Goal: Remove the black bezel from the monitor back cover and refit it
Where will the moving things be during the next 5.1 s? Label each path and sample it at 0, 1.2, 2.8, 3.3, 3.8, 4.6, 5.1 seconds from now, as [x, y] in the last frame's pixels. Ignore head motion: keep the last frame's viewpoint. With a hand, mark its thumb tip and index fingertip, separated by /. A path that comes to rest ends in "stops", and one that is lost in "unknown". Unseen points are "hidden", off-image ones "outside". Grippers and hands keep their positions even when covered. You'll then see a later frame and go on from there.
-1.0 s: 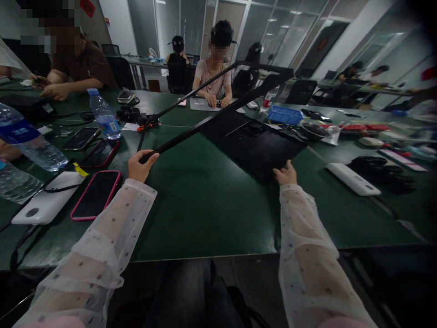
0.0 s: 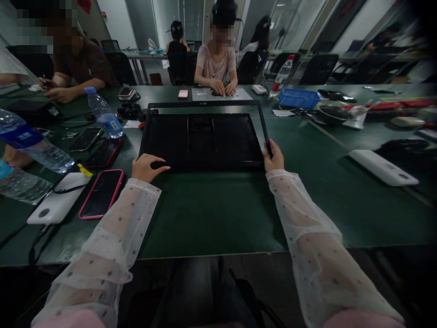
black rectangular monitor bezel: [206, 133] [202, 140] hidden [328, 138] [331, 134] [248, 99] [206, 141]
black monitor back cover: [203, 140] [202, 142] hidden [327, 140] stops
left hand: [169, 166]/[165, 163] [147, 158]/[145, 158] [137, 156]/[135, 147] [141, 155]/[137, 147] [146, 155]/[141, 148] [146, 151]/[131, 137] [150, 160]/[148, 144]
right hand: [261, 150]/[267, 136] [257, 154]/[259, 143] unknown

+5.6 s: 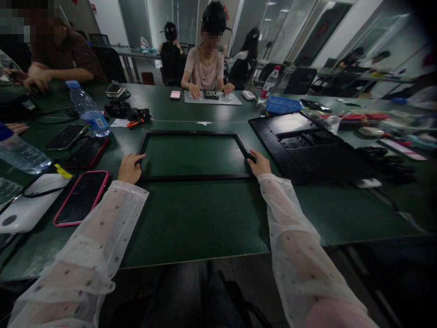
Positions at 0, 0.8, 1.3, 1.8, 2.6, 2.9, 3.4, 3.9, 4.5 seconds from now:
black rectangular monitor bezel: [195, 155] [195, 147] [198, 99] [214, 89] [195, 139] [196, 139] [195, 148] stops
black monitor back cover: [307, 148] [307, 148] [306, 145] [248, 138] [194, 148] [194, 148] [194, 148] [198, 149] [199, 149]
left hand: [140, 165]/[146, 155] [159, 169]/[154, 166] [147, 153]/[143, 154] [146, 152]/[140, 151] [157, 167]/[150, 163] [163, 181]/[149, 179] [140, 161]/[133, 165] [140, 155]/[141, 158] [140, 154]/[136, 151]
right hand: [248, 159]/[248, 151] [270, 155]/[275, 142] [299, 176]/[334, 175] [268, 157]/[280, 142] [252, 152]/[254, 143] [255, 152]/[258, 142] [254, 158]/[255, 148] stops

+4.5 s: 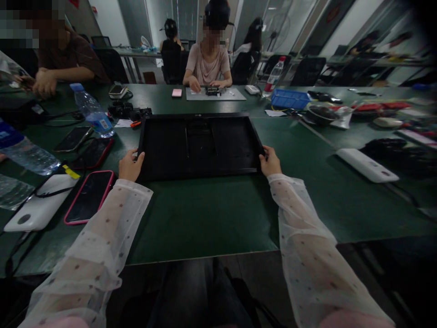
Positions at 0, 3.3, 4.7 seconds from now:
black rectangular monitor bezel: [201, 145] [267, 93] [199, 152]
black monitor back cover: [201, 147] [322, 142] [322, 142]
left hand: [143, 154]/[139, 150] [139, 149]/[142, 151] [145, 161]/[142, 159]
right hand: [259, 156]/[260, 146] [300, 141]/[329, 123] [256, 159]/[255, 149]

